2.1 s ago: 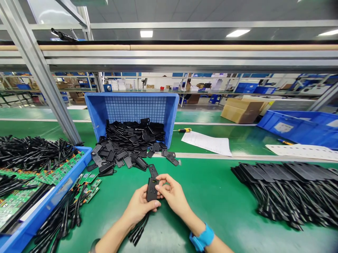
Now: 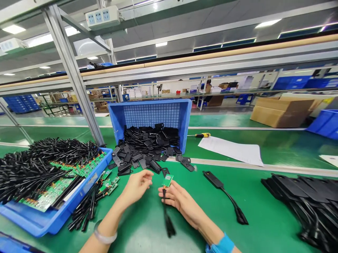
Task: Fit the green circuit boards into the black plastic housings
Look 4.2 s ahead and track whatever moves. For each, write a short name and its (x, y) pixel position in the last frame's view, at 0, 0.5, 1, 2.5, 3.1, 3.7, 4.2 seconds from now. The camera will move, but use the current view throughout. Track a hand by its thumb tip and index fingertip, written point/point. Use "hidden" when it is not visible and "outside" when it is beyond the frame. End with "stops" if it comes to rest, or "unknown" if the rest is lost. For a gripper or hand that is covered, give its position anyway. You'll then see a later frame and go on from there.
green circuit board with cables: (167, 181) (173, 176) (164, 185) (159, 187) (170, 173) (160, 182) (159, 186)
black plastic housing shell: hidden (158, 168) (159, 187) (156, 185) stops
left hand: (148, 180)/(152, 175) (155, 173)/(157, 172) (166, 192)/(164, 181) (160, 180)/(157, 176) (159, 182)/(159, 174) (161, 183)/(160, 172) (160, 180)/(160, 178)
right hand: (169, 185)/(163, 182) (177, 182)/(170, 171) (173, 188)/(168, 182) (165, 196)/(171, 205) (179, 179)/(183, 191) (168, 190)/(175, 202) (165, 193)/(171, 205)

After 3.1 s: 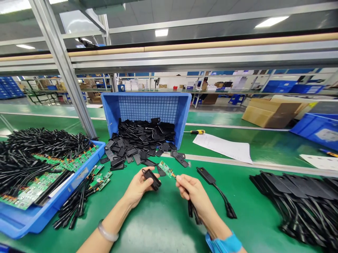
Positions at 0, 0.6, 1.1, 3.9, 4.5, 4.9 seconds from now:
green circuit board with cables: (166, 169) (154, 178) (153, 182) (157, 195) (157, 189) (157, 185)
black plastic housing shell: (152, 179) (152, 178) (152, 180) (157, 195) (156, 190) (157, 186)
left hand: (154, 178)/(154, 170) (156, 179)/(155, 168) (155, 177)/(154, 174) (165, 202)/(165, 202) (163, 187)/(162, 184) (165, 198)/(162, 182)
right hand: (174, 176)/(178, 188) (163, 187)/(169, 199) (160, 190)/(165, 201) (162, 194)/(161, 198) (192, 160)/(191, 162) (175, 157)/(173, 158)

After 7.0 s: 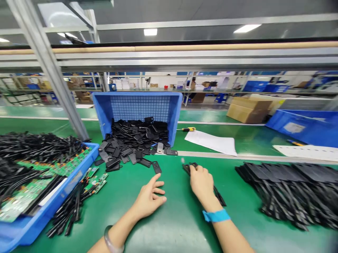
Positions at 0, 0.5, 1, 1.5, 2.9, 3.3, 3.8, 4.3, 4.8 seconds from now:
black plastic housing cover: (194, 167) (201, 170) stops
green circuit board with cables: hidden (97, 184) (145, 168) hidden (148, 183) (149, 183) (149, 180) (154, 187) (154, 187)
black plastic housing shell: hidden hidden hidden (145, 166) (147, 182) (147, 182) (149, 181) (153, 187) (153, 188)
left hand: (165, 200)/(161, 175) (87, 182)/(92, 177) (131, 179)/(135, 174) (141, 169)/(142, 169) (150, 176)/(148, 174) (150, 177)/(148, 174) (153, 177)/(151, 177) (158, 190)/(160, 194) (157, 191)/(160, 194)
right hand: (195, 173)/(192, 169) (170, 179)/(167, 173) (157, 186)/(150, 183) unknown

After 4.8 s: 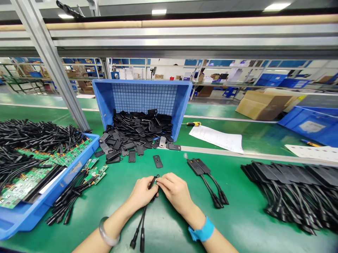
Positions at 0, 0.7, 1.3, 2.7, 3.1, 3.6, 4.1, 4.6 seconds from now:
right hand: (159, 181)/(156, 182) (159, 181)/(156, 183) (158, 181)/(156, 182) (171, 200)/(178, 200) (180, 201)/(177, 207) (160, 182)/(159, 184) (158, 182)/(157, 183) (158, 182)/(157, 183)

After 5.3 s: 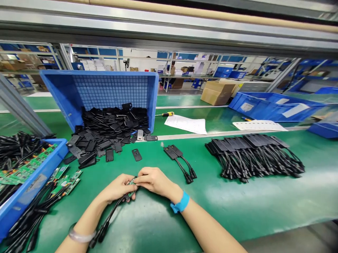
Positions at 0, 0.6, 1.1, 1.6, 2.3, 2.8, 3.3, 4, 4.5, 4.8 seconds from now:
green circuit board with cables: (132, 184) (133, 182) (133, 182) (134, 180) (128, 169) (131, 171) hidden hidden hidden hidden
black plastic housing shell: (132, 183) (133, 181) (133, 181) (134, 180) (128, 168) (131, 171) (133, 177) hidden hidden hidden
black plastic housing cover: (137, 155) (137, 155) (137, 155) (137, 155) (136, 156) (140, 164) (134, 174) (145, 163) (177, 152) (177, 152)
left hand: (140, 187)/(139, 189) (139, 185)/(140, 184) (138, 187)/(138, 187) (137, 185)/(137, 186) (137, 174)/(133, 167) (140, 180)/(138, 170) (143, 183)/(142, 172) (145, 188)/(136, 162) (135, 180)/(137, 167) (95, 184)/(99, 177)
right hand: (136, 184)/(133, 184) (137, 180)/(134, 179) (137, 182)/(136, 183) (139, 175)/(139, 180) (137, 151)/(140, 151) (142, 159)/(140, 153) (138, 167)/(138, 163) (148, 167)/(146, 158) (144, 174)/(140, 169) (144, 175)/(140, 172)

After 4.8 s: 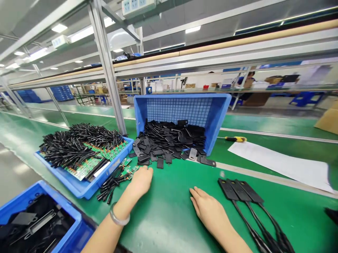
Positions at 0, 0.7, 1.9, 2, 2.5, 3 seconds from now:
green circuit board with cables: hidden (174, 171) (178, 180) (178, 179) (178, 180) (175, 180)
left hand: (149, 180)/(152, 175) (159, 173)/(161, 168) (180, 181)/(178, 170) (179, 180)/(178, 170) (180, 179)/(180, 172) (179, 175)/(177, 173)
right hand: (194, 197)/(189, 191) (189, 188)/(179, 181) (187, 188)/(185, 192) (187, 188)/(185, 189) (186, 189)/(183, 189) (181, 187)/(177, 196)

